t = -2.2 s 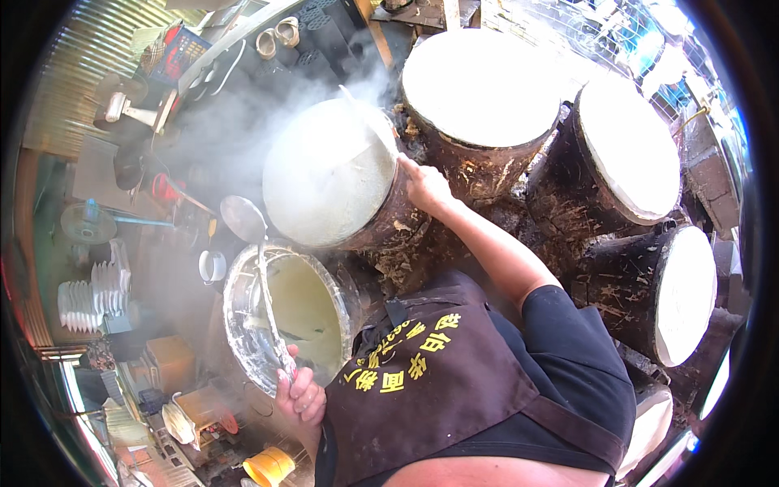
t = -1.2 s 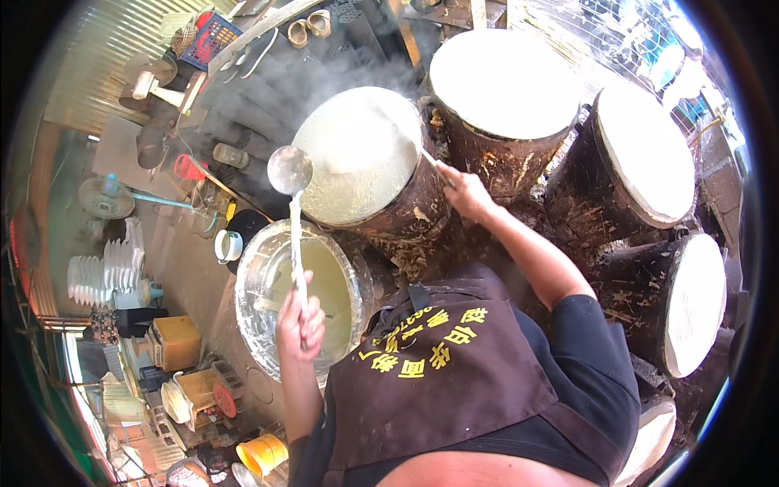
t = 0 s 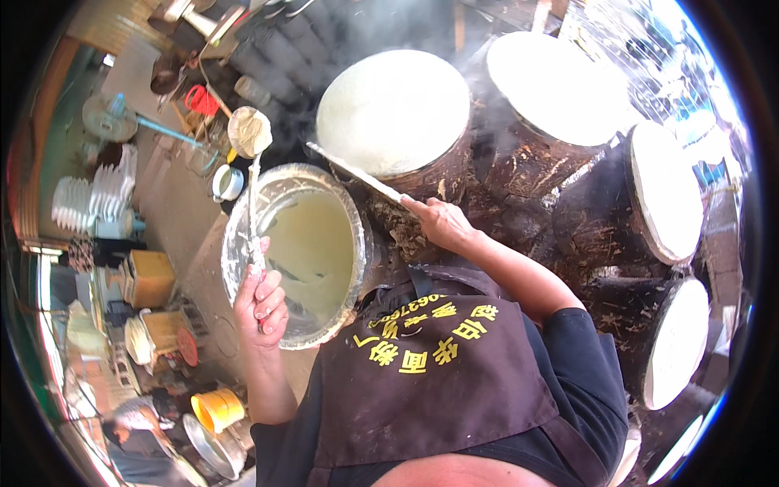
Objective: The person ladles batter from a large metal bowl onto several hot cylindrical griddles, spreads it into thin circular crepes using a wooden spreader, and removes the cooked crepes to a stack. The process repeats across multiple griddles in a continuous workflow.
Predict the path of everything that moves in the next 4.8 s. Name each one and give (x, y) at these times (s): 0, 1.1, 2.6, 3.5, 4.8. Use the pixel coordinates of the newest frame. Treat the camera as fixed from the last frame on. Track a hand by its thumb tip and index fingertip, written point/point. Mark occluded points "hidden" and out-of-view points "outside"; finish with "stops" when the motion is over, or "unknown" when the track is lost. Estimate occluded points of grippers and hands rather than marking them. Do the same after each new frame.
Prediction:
long-handled metal ladle: (253, 195) (320, 276) (294, 287) (501, 304) (630, 434)
flat wooden batter spreader: (359, 174) (366, 225) (348, 246) (396, 267) (628, 395)
thin round crepe: (629, 450) (629, 450) (629, 450) (629, 450) outside
left hand: (252, 269)/(263, 242) (300, 314)/(305, 294) (288, 346)/(290, 326) (424, 277)/(429, 305) (630, 409)/(629, 398)
right hand: (425, 217)/(407, 201) (408, 303)/(402, 272) (416, 311)/(403, 282) (427, 341)/(430, 314) unknown

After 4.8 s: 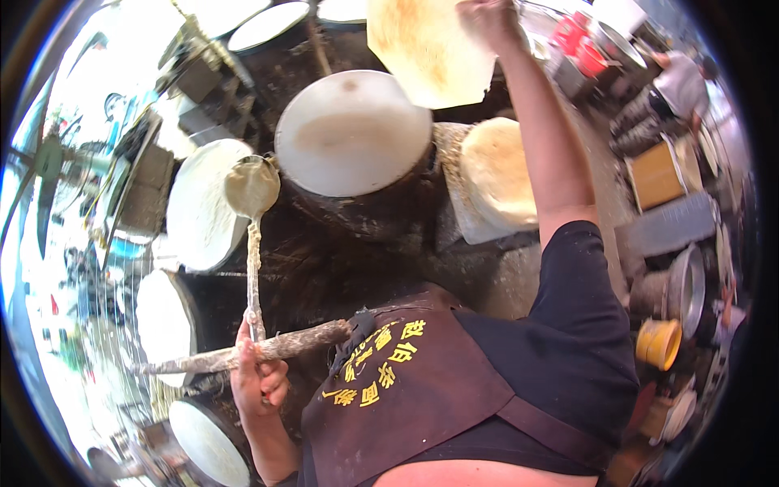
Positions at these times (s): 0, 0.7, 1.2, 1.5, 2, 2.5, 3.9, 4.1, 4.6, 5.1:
long-handled metal ladle: (253, 250) (304, 175) (369, 119) (381, 119) (314, 53) (273, 97) (180, 190) (187, 188) (197, 175) (213, 178)
flat wooden batter spreader: (243, 353) (296, 270) (300, 168) (432, 112) (416, 133) (403, 137) (340, 112) (383, 90) (349, 96) (325, 127)
thin round crepe: (428, 43) (499, 178) (513, 172) stops
left hand: (240, 340)/(246, 315) (259, 254)/(281, 241) (340, 165)/(349, 159) (368, 155)/(365, 147) (286, 102)/(285, 81) (243, 179)/(258, 162) (192, 312)/(208, 282) (203, 312)/(220, 281) (224, 308)/(241, 274) (243, 311)/(258, 276)
right hand: (465, 4)/outside (547, 202)/(555, 200) (392, 192)/(378, 156) (456, 202)/(459, 172) (437, 214)/(443, 189) (404, 196)/(413, 170) (377, 153)/(368, 136) (403, 134)/(398, 120) (389, 133)/(381, 119) (383, 147)/(364, 137)

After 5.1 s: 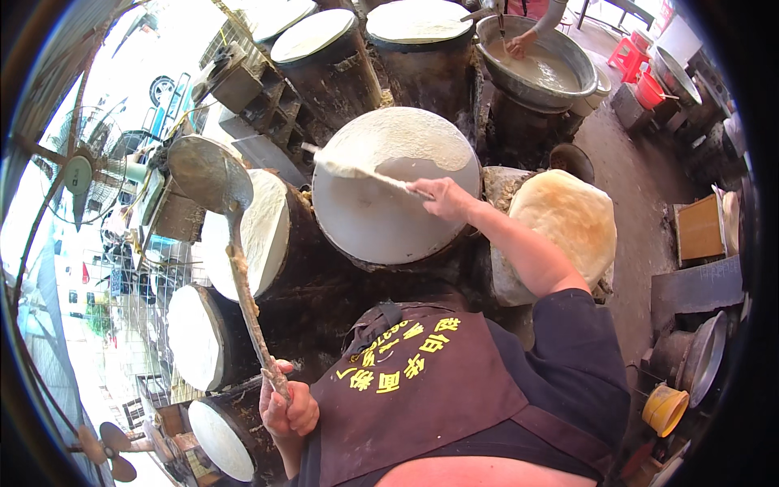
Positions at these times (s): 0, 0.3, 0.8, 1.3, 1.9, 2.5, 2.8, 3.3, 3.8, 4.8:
long-handled metal ladle: (239, 262) (247, 260) (243, 266) (237, 280) (230, 283) (225, 277) (203, 296) (236, 297) (258, 299) (314, 261)
flat wooden batter spreader: (369, 173) (388, 131) (368, 175) (383, 195) (386, 170) (406, 244) (344, 233) (430, 233) (450, 222) (432, 160)
left hand: (268, 395)/(283, 362) (273, 394)/(291, 361) (272, 401)/(290, 368) (273, 409)/(289, 375) (278, 412)/(292, 375) (247, 396)/(267, 364) (226, 404)/(241, 369) (230, 387)/(250, 358) (252, 397)/(272, 364) (293, 389)/(315, 352)
right hand: (429, 202)/(411, 188) (445, 173)/(428, 157) (443, 185)/(427, 177) (459, 186)/(444, 182) (466, 165)/(453, 163) (425, 295)/(420, 265) (372, 291)/(374, 270) (440, 301)/(446, 276) (470, 279)/(473, 255) (470, 226)/(469, 199)

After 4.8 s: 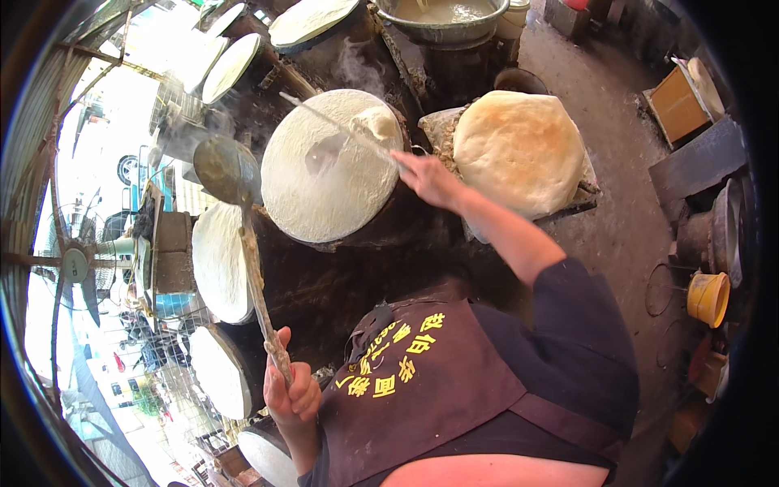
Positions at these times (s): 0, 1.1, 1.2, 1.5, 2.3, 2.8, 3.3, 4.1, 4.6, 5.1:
long-handled metal ladle: (251, 250) (257, 275) (257, 278) (269, 289) (285, 227) (291, 258) (270, 367) (250, 412) (239, 403) (241, 406)
flat wooden batter spreader: (344, 129) (352, 169) (354, 167) (347, 152) (413, 176) (396, 215) (289, 250) (286, 466) (274, 452) (278, 454)
thin round crepe: (222, 262) (222, 262) (222, 262) (222, 262) (222, 262) (222, 262) (222, 262) (222, 262) (214, 259) (171, 254)
left hand: (264, 369)/(280, 332) (272, 392)/(289, 354) (273, 393)/(290, 356) (284, 394)/(299, 362) (303, 267)/(303, 255) (284, 310)/(297, 291) (287, 408)/(286, 388) (281, 455)/(278, 441) (267, 446)/(264, 431) (270, 450)/(267, 436)
right hand: (407, 173)/(396, 149) (390, 199)/(375, 174) (389, 195)/(372, 171) (384, 179)/(365, 160) (444, 216)/(434, 187) (429, 263)/(421, 233) (371, 293)/(347, 271) (257, 318)/(242, 319) (230, 272)/(233, 272) (168, 239)/(168, 232)

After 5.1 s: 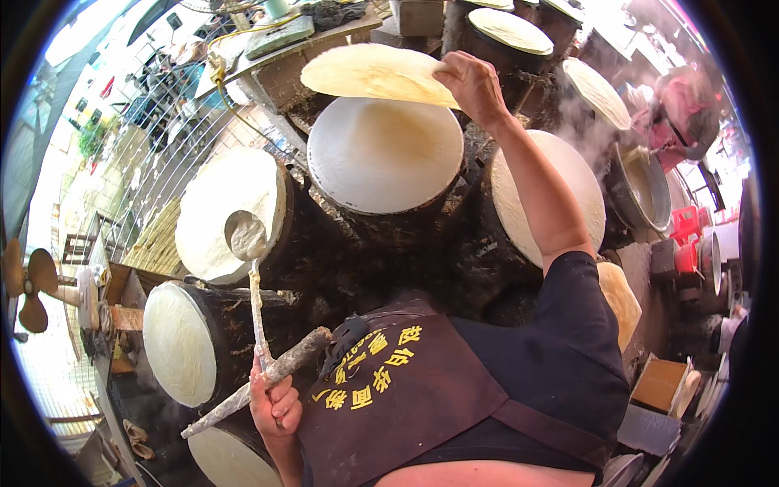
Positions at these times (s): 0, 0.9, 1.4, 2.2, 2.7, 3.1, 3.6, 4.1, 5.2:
long-handled metal ladle: (256, 290) (364, 281) (438, 294) (322, 329) (264, 352) (246, 367) (234, 361) (263, 349) (452, 316)
flat wooden batter spreader: (258, 384) (318, 372) (395, 393) (330, 388) (260, 426) (255, 440) (243, 435) (255, 413) (401, 425)
thin round crepe: (381, 75) (621, 268) (587, 306) (606, 309) (606, 309) (606, 309) (606, 309) (606, 309) hidden
thin round crepe: (225, 209) (225, 209) (225, 209) (225, 209) (225, 209) (224, 207) (193, 198) (469, 361) (617, 344)
left hand: (251, 373)/(257, 351) (306, 366)/(325, 344) (372, 388)/(404, 395) (286, 390)/(308, 404) (271, 413)/(271, 393) (262, 427)/(262, 407) (250, 424)/(247, 403) (237, 405)/(257, 421) (395, 425)/(399, 393)
right hand: (436, 75)/(445, 72) (673, 298)/(672, 295) (601, 344)/(603, 346) (531, 234)/(533, 220) (292, 253)/(275, 233) (241, 235)/(236, 233) (233, 175)/(224, 158) (453, 319)/(447, 310) (609, 365)/(614, 365)

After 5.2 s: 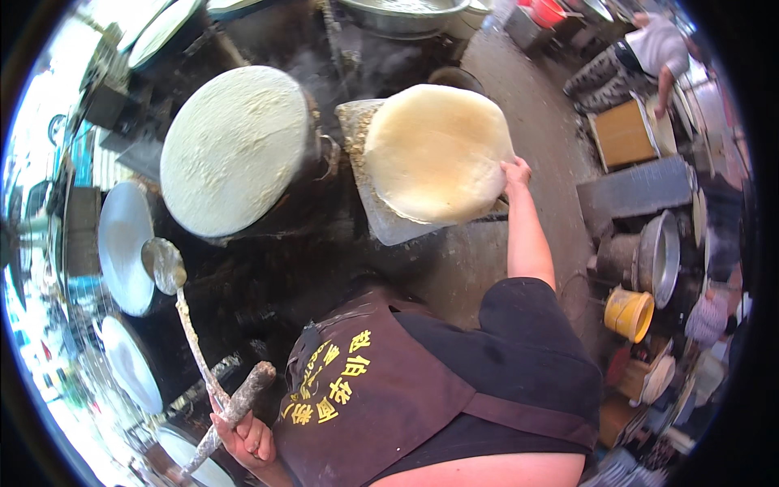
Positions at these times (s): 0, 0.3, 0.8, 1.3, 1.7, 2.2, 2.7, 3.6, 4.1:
long-handled metal ladle: (187, 323) (205, 345) (241, 470) (420, 453) (435, 434) (420, 433) outside outside (121, 398)
flat wooden batter spreader: (231, 414) (246, 428) outside (287, 483) (301, 472) (299, 463) (295, 447) (235, 447) (121, 349)
thin round crepe: (437, 153) (364, 188) stops
left hand: (211, 418)/(213, 393) (241, 420)/(232, 394) outside/(288, 476) (435, 437)/(431, 447) (464, 419)/(452, 430) (445, 427)/(438, 424) (456, 470)/(442, 476) outside (143, 418)/(139, 409)
right hand: (499, 161)/(508, 155) (450, 138)/(452, 124) (312, 466)/outside (299, 445)/(288, 454) (307, 439)/(295, 447) (306, 426)/(294, 434) (284, 399)/(278, 410) (237, 409)/(228, 418) (152, 324)/(135, 328)

